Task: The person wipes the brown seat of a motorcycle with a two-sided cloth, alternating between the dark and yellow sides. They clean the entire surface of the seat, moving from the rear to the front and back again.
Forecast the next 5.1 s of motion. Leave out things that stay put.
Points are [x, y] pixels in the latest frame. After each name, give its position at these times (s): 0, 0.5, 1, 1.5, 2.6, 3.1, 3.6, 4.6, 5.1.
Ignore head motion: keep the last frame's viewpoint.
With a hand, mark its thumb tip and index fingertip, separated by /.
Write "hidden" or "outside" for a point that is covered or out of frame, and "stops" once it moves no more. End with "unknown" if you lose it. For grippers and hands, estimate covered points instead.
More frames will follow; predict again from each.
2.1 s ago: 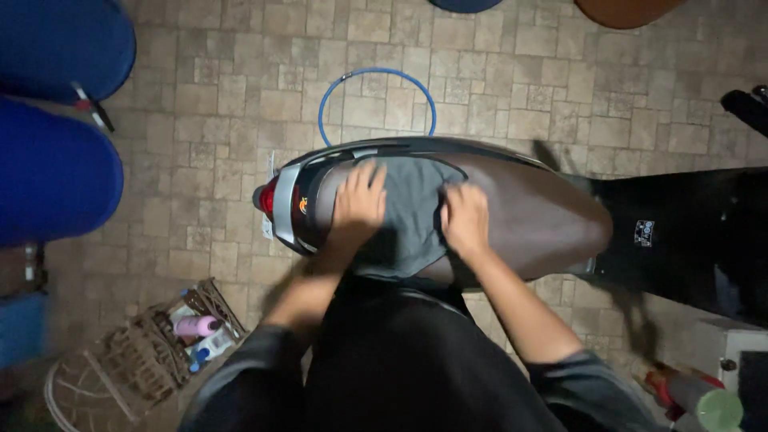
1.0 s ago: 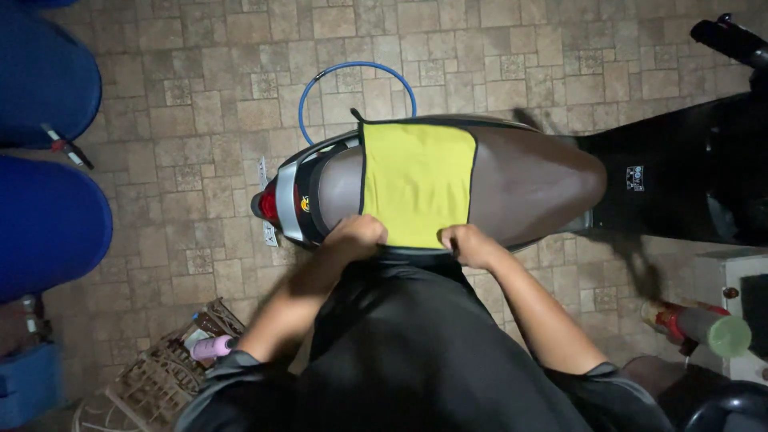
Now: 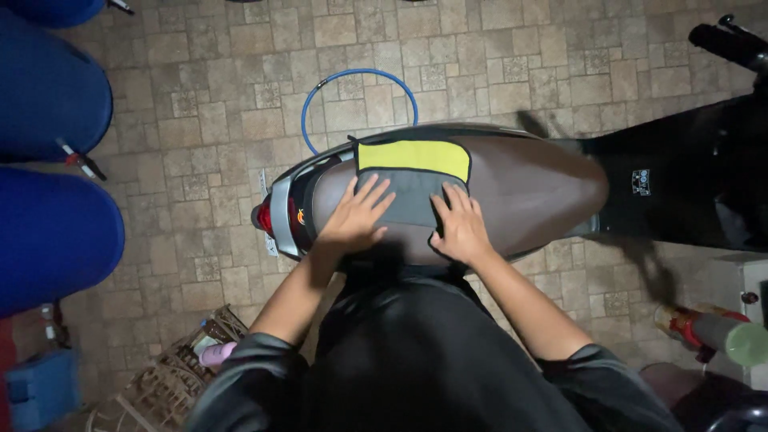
yellow and dark gray cloth: [413, 182] [412, 183] [410, 184] [410, 182] [409, 208] [407, 215] [409, 225] stops
left hand: [384, 230]/[392, 195] [374, 191]/[373, 169] [374, 209]/[375, 200] [366, 208]/[365, 197] [357, 248]/[351, 193] [369, 171]/[377, 165] [376, 219]/[364, 216] [364, 207]/[365, 208] [409, 244]/[401, 207]
right hand: [436, 236]/[435, 198] [454, 202]/[461, 185] [455, 210]/[454, 198] [461, 224]/[462, 209] [462, 254]/[462, 235] [459, 194]/[461, 184] [452, 232]/[453, 225] [452, 229]/[455, 221] [424, 246]/[436, 216]

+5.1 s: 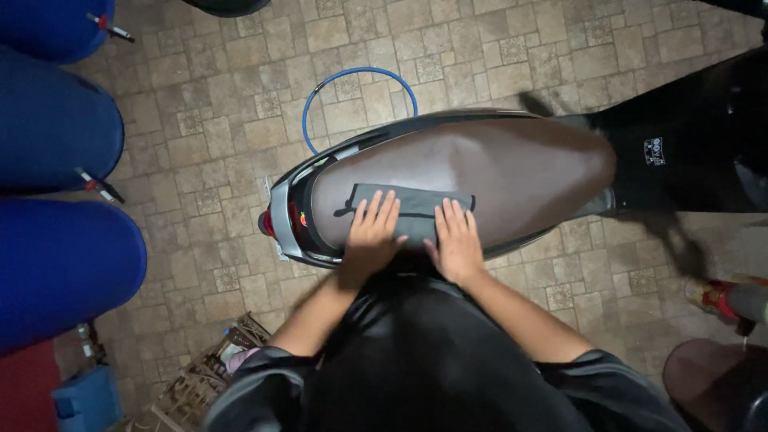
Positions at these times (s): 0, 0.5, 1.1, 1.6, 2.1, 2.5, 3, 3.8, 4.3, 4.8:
yellow and dark gray cloth: [413, 216] [419, 206] [461, 179] [527, 139] [556, 170] [479, 218] [543, 176] [526, 167] [400, 204] [366, 174]
left hand: [410, 238]/[399, 202] [410, 226]/[404, 191] [449, 193]/[445, 158] [520, 146]/[516, 124] [563, 186]/[585, 161] [474, 228]/[495, 208] [548, 193]/[570, 171] [505, 180]/[515, 153] [375, 233]/[383, 201] [353, 205]/[351, 168]
right hand: [428, 238]/[437, 208] [433, 227]/[445, 193] [466, 206]/[483, 174] [533, 146]/[548, 144] [536, 215]/[556, 208] [462, 252]/[492, 245] [547, 196]/[570, 195] [517, 191]/[537, 171] [399, 234]/[417, 205] [374, 198]/[387, 168]

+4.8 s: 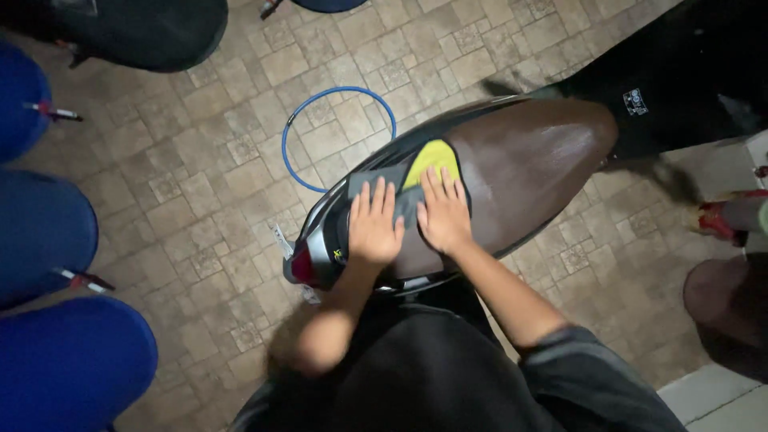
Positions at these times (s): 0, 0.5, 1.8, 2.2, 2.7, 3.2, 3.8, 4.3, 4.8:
yellow and dark gray cloth: [406, 190] [426, 163] [542, 134] [454, 162] [390, 199] [404, 243] [380, 202] [405, 229] [432, 224]
left hand: [402, 223]/[392, 187] [419, 188]/[410, 154] [541, 157]/[530, 125] [444, 190]/[444, 166] [378, 221]/[371, 211] [363, 258]/[348, 245] [389, 228]/[361, 201] [441, 266]/[404, 249] [451, 241]/[417, 247]
right hand: [418, 210]/[422, 178] [432, 183]/[441, 148] [554, 160]/[562, 151] [470, 188]/[467, 163] [428, 195]/[425, 186] [445, 201]/[445, 194] [401, 226]/[401, 192] [456, 245]/[433, 230] [462, 228]/[442, 200]

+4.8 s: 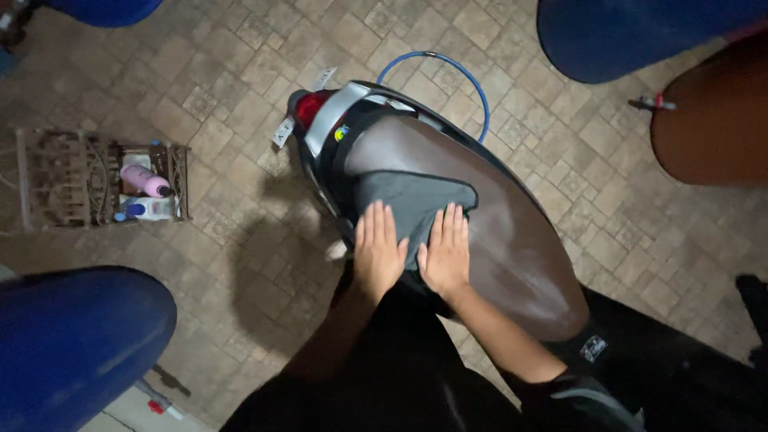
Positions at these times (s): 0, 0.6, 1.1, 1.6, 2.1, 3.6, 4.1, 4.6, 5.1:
yellow and dark gray cloth: [413, 214] [378, 137] [442, 256] [462, 242] [426, 218] [538, 242] [498, 278] [435, 244] [376, 141]
left hand: [406, 238]/[386, 207] [373, 162]/[353, 133] [451, 292]/[428, 270] [461, 249]/[438, 226] [419, 222]/[400, 189] [530, 256]/[545, 225] [495, 289]/[482, 260] [424, 241]/[399, 214] [373, 155]/[354, 128]
right hand: [421, 244]/[439, 212] [391, 165]/[395, 125] [467, 294]/[461, 261] [473, 257]/[488, 228] [433, 239]/[450, 207] [526, 294]/[548, 253] [503, 298]/[522, 271] [439, 254]/[454, 222] [387, 152]/[387, 115]

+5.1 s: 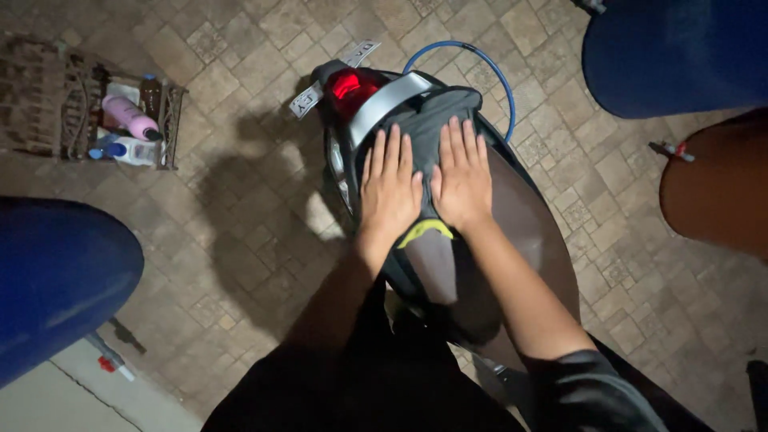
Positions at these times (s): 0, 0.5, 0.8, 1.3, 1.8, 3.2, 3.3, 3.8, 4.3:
yellow and dark gray cloth: [427, 156] [442, 260] [461, 293] [442, 175] [528, 244] [535, 329] [548, 349] [528, 339] [455, 244]
left hand: [422, 173]/[409, 138] [443, 293]/[426, 268] [463, 319]/[442, 298] [444, 183]/[425, 144] [521, 254]/[541, 220] [548, 337]/[535, 318] [549, 356]/[550, 343] [513, 343]/[538, 327] [404, 251]/[445, 229]
right hand: [433, 169]/[445, 129] [451, 286]/[449, 254] [470, 324]/[472, 297] [448, 195]/[457, 156] [508, 268]/[543, 246] [553, 351]/[556, 340] [574, 375]/[565, 357] [499, 340]/[534, 356] [438, 267]/[472, 259]

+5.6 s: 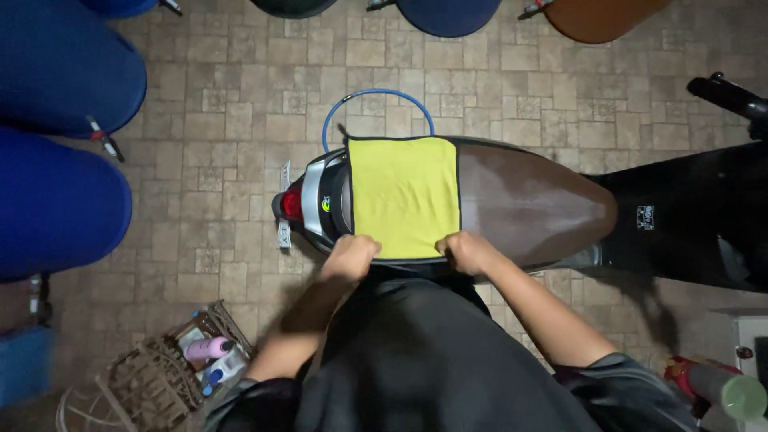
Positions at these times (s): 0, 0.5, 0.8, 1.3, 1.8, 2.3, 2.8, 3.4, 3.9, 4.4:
yellow and dark gray cloth: [403, 198] [402, 199] [413, 190] [461, 192] [510, 201] [568, 210] [544, 236] [453, 218] [491, 196] [550, 201]
left hand: [370, 257]/[373, 257] [403, 216]/[386, 184] [411, 193]/[399, 160] [462, 204]/[457, 167] [511, 213]/[509, 181] [579, 214]/[566, 200] [537, 247]/[559, 231] [451, 231]/[462, 199] [492, 199]/[503, 166] [547, 194]/[541, 190]
right hand: [456, 264]/[443, 254] [406, 219]/[419, 188] [415, 192]/[433, 162] [461, 209]/[483, 179] [515, 220]/[538, 193] [588, 211]/[591, 205] [513, 259]/[548, 254] [453, 234]/[488, 220] [486, 215]/[511, 199] [567, 198]/[573, 193]

